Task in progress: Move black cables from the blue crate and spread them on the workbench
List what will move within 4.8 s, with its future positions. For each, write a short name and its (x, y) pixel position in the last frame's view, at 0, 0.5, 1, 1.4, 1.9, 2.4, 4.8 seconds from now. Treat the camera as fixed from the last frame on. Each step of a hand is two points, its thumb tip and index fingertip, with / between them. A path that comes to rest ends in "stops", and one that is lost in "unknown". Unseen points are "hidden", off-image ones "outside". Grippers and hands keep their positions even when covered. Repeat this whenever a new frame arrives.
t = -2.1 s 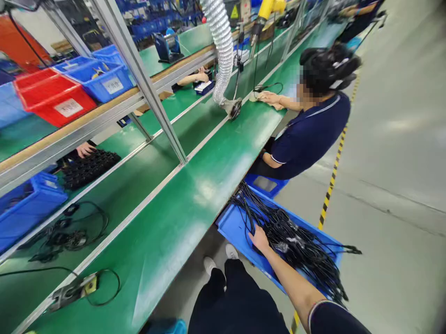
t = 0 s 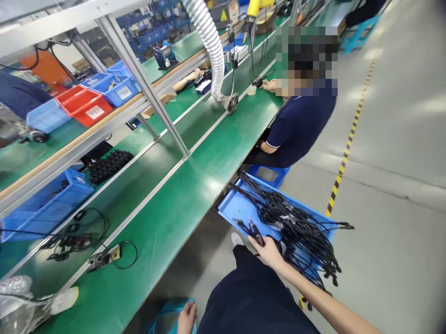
bundle of black cables: (280, 253) (269, 262) (270, 235) (264, 227) (261, 219) (260, 218) (253, 220)
bundle of black cables: (279, 212) (279, 212) (279, 212) (277, 219) (281, 216) (278, 216) (273, 219)
clear plastic tie: hidden (278, 261) (273, 234) (269, 227) (266, 220) (265, 219) (259, 223)
left hand: (201, 299)/(201, 303) (251, 283)/(252, 264) unknown
right hand: (248, 238)/(257, 249) (244, 264)/(241, 263) (244, 236)/(240, 224) (267, 203)/(274, 199) (263, 207)/(267, 204) (261, 201)/(263, 199) (253, 211)/(254, 201)

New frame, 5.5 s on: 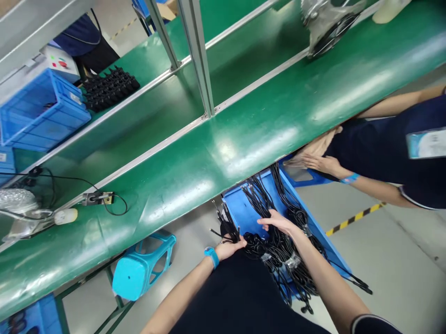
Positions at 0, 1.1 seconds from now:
bundle of black cables: (256, 248) outside
bundle of black cables: (286, 256) outside
clear plastic tie: (266, 257) outside
left hand: (248, 242)/(246, 245) outside

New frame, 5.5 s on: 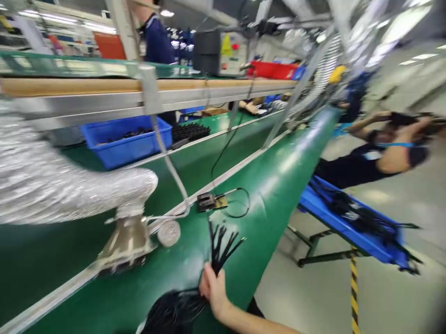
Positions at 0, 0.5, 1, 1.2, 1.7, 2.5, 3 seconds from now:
bundle of black cables: (173, 312) (171, 321) (168, 332) outside outside outside outside
clear plastic tie: (141, 328) outside outside outside outside outside outside

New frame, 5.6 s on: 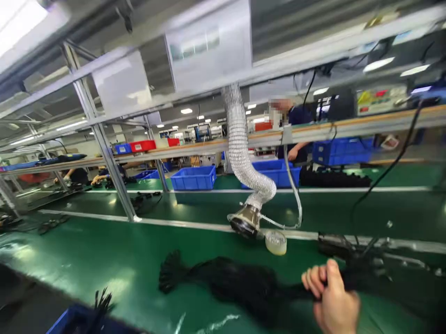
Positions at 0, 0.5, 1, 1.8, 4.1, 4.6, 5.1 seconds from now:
bundle of black cables: (240, 283) (238, 282) (236, 282) (168, 248) hidden (165, 254) (167, 257)
clear plastic tie: hidden (170, 279) (198, 269) (131, 233) (138, 257) (127, 237) (198, 303)

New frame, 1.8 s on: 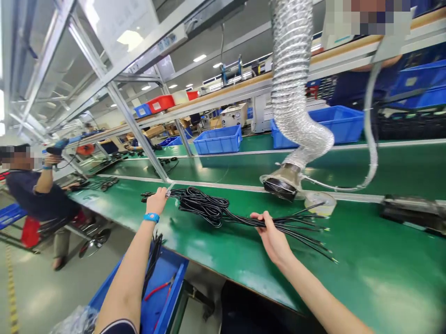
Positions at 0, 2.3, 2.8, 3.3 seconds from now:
clear plastic tie: (168, 193) (178, 211) (166, 197) (233, 248)
left hand: (168, 196)/(167, 194) (181, 198)/(180, 198) (171, 180)/(169, 184) (230, 232)/(237, 235)

